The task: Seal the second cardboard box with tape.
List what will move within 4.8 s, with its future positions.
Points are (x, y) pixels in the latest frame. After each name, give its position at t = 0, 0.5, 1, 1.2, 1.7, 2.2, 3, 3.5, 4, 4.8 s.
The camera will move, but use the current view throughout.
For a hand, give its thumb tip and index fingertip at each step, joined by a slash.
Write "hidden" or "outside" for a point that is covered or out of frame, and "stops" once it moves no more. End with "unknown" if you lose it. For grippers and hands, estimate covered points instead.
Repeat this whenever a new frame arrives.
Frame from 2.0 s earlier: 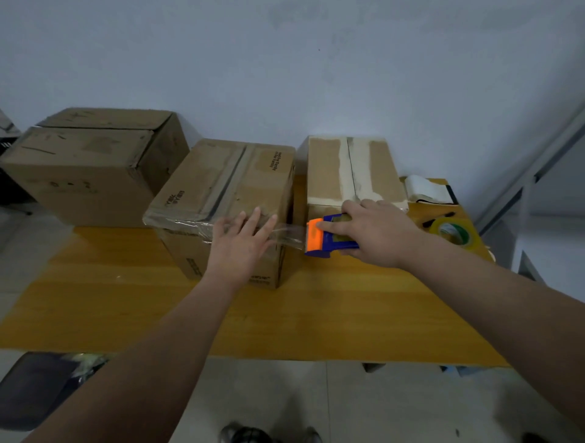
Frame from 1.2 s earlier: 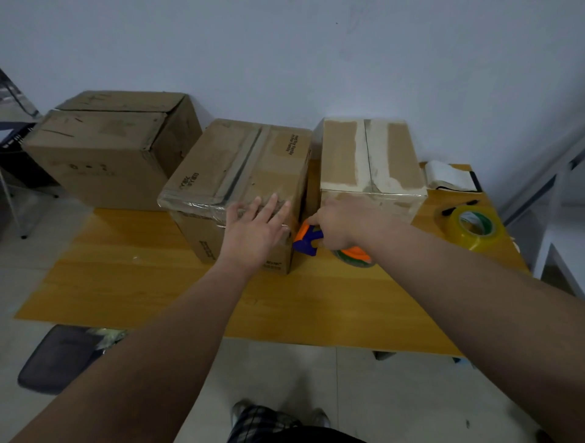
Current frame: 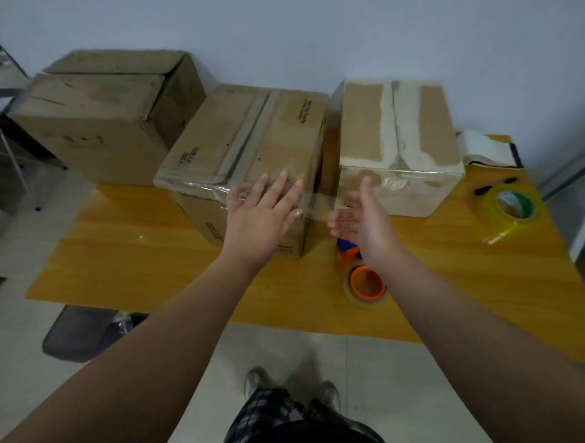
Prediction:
left hand: (294, 207)/(293, 180) (273, 207)/(282, 170) (266, 212)/(274, 174) (266, 210)/(275, 175) (266, 209)/(277, 175) (268, 213)/(280, 174) (270, 215)/(283, 183) (265, 212)/(278, 178) (247, 221)/(251, 176) (249, 174)/(259, 171)
right hand: (356, 180)/(341, 192) (310, 213)/(324, 210) (305, 210)/(314, 206) (301, 206)/(297, 195) (300, 216)/(297, 203) (279, 213)/(298, 207) (286, 188)/(291, 221) (283, 204)/(284, 215) (272, 202)/(285, 179) (263, 181)/(276, 167)

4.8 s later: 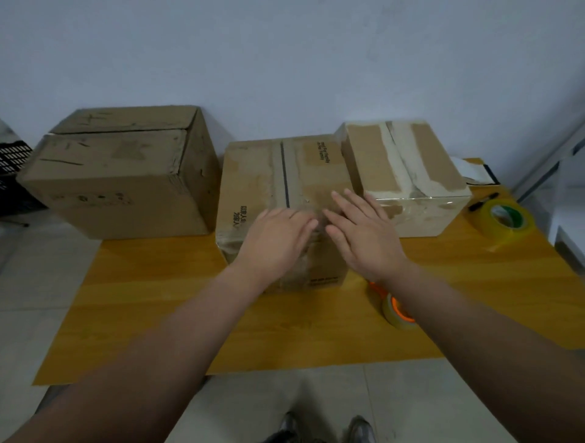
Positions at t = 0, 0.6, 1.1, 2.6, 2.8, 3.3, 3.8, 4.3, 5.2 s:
blue and orange tape dispenser: (395, 303) (395, 303) (395, 303) (395, 303) (395, 303) (395, 303) (395, 303) (395, 303) (455, 254)
brown cardboard box with black printed logo: (287, 208) (288, 208) (288, 212) (284, 221) (261, 232) (274, 231) (271, 235) (283, 229) (302, 220)
left hand: (316, 218)/(316, 213) (306, 242)/(300, 212) (272, 234)/(274, 209) (261, 282)/(273, 259) (301, 291)/(310, 262) (234, 268)/(221, 225) (255, 313)/(264, 271) (340, 284)/(337, 253) (386, 252)/(380, 222)
right hand: (326, 223)/(327, 208) (310, 239)/(317, 209) (276, 214)/(283, 195) (325, 215)/(368, 211) (315, 232)/(342, 216) (331, 212)/(338, 200) (305, 224)/(302, 210) (374, 234)/(360, 221) (420, 265)/(430, 239)

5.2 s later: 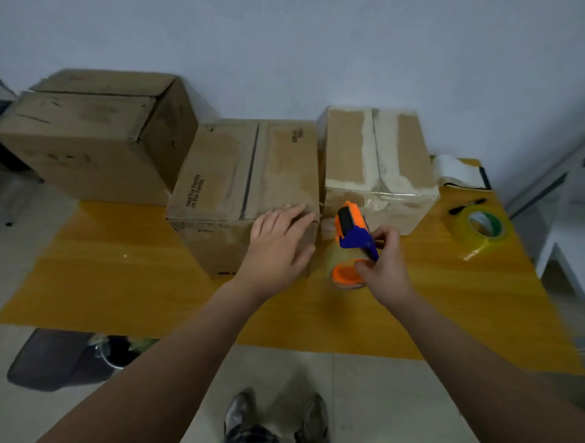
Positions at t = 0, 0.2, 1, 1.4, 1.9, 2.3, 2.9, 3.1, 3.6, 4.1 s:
blue and orange tape dispenser: (352, 248) (343, 237) (153, 248) (169, 228) (166, 220) stops
left hand: (312, 241)/(313, 210) (270, 195)/(296, 206) (165, 204)/(158, 219) (128, 199)/(126, 219) (141, 207)/(134, 223) (167, 215)/(163, 221) (170, 217)/(174, 230) (172, 222)/(173, 233) (177, 256)/(173, 216) (171, 238)/(169, 192)
right hand: (358, 261)/(370, 234) (340, 252)/(366, 194) (177, 269)/(180, 187) (206, 237)/(181, 182) (197, 224)/(170, 179) stops

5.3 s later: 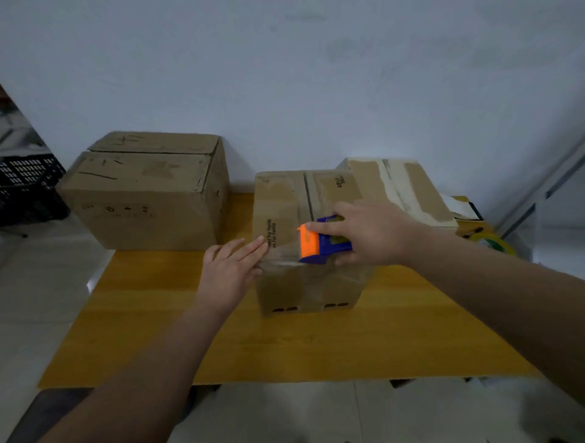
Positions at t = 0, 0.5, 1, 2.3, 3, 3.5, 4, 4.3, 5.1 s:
blue and orange tape dispenser: (331, 241) (369, 250) (372, 251) (446, 252) (484, 253) (491, 246) (465, 265) (456, 273) (460, 299)
left hand: (259, 270)/(264, 242) (261, 270)/(266, 240) (315, 281)/(318, 239) (375, 272)/(371, 229) (385, 275)/(374, 251) (365, 257)/(365, 235) (370, 259)/(363, 237) (380, 264)/(365, 239) (376, 263)/(361, 242)
right hand: (329, 257)/(302, 215) (358, 259)/(332, 225) (356, 256)/(329, 225) (412, 261)/(391, 227) (446, 267)/(428, 227) (458, 257)/(435, 218) (425, 269)/(399, 244) (415, 277)/(387, 252) (427, 291)/(415, 270)

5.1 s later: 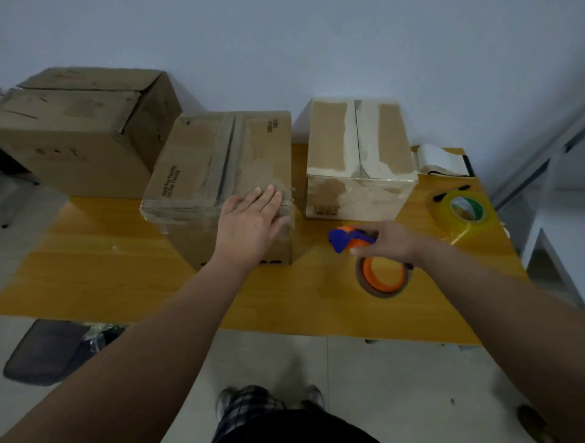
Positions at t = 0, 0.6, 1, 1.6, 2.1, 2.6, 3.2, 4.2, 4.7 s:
blue and orange tape dispenser: (370, 259) (337, 262) (336, 268) stops
left hand: (283, 215)/(275, 192) (287, 217)/(272, 193) (290, 216)/(275, 188) (261, 232)/(255, 190) (258, 228)/(253, 188) (258, 231)/(255, 191) (257, 237)/(256, 194) (173, 241)/(174, 203) (172, 180)/(184, 177)
right hand: (348, 249)/(348, 227) (328, 249)/(331, 246) (296, 235)/(310, 195) (295, 220)/(292, 206) (295, 224)/(286, 216) (269, 225)/(283, 202) (268, 209)/(282, 200) (279, 244)/(273, 191) (168, 175)/(186, 162)

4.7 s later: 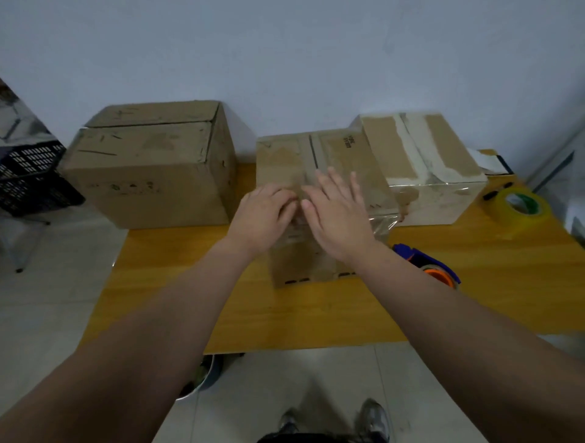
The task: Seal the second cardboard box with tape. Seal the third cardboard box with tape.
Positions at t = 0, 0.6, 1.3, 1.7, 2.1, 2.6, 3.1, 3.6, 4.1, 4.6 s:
brown cardboard box with black printed logo: (322, 205) (322, 202) (318, 204) (317, 201) (312, 206) (297, 210) (315, 176) (317, 151) (326, 149) (326, 149)
large cardboard box with pen marks: (151, 164) (151, 164) (151, 164) (151, 164) (151, 164) (151, 164) (151, 164) (151, 164) (151, 164) (161, 172)
left hand: (294, 201)/(295, 198) (287, 235)/(282, 207) (284, 231)/(279, 205) (283, 229)/(280, 203) (285, 262)/(300, 231) (245, 220)/(245, 194) (273, 174)/(267, 171) (277, 141)/(272, 138) (154, 180)/(156, 167) (99, 169)/(89, 165)
right hand: (303, 196)/(303, 183) (324, 235)/(326, 206) (382, 211)/(374, 189) (358, 205)/(361, 186) (372, 189)/(407, 175) (350, 197)/(367, 175) (366, 153)/(362, 145) (339, 137)/(331, 123) (183, 183)/(186, 144) (210, 168)/(205, 159)

